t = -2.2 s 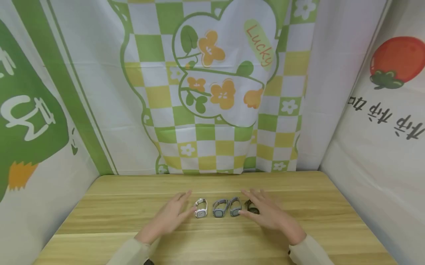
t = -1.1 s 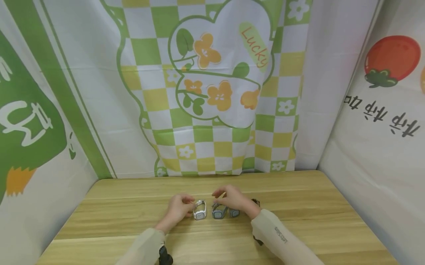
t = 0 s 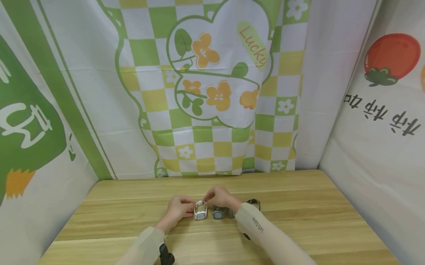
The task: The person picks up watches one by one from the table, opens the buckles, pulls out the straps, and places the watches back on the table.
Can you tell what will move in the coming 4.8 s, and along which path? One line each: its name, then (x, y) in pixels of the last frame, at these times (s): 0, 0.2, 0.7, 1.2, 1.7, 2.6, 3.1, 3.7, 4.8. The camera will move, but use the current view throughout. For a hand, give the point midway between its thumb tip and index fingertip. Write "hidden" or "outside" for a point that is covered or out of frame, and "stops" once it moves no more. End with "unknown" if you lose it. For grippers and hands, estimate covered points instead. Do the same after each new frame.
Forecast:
right hand: (200, 202) (200, 202) (200, 200) (200, 200) (200, 198) (198, 194) stops

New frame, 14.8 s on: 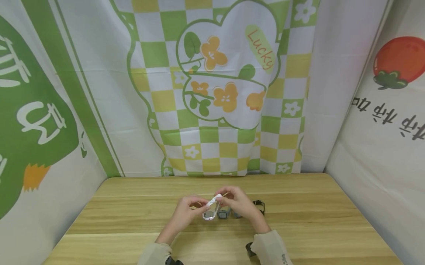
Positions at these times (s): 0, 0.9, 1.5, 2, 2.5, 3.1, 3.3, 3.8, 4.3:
right hand: (210, 196) (211, 193) (211, 191) (212, 190) (214, 186) stops

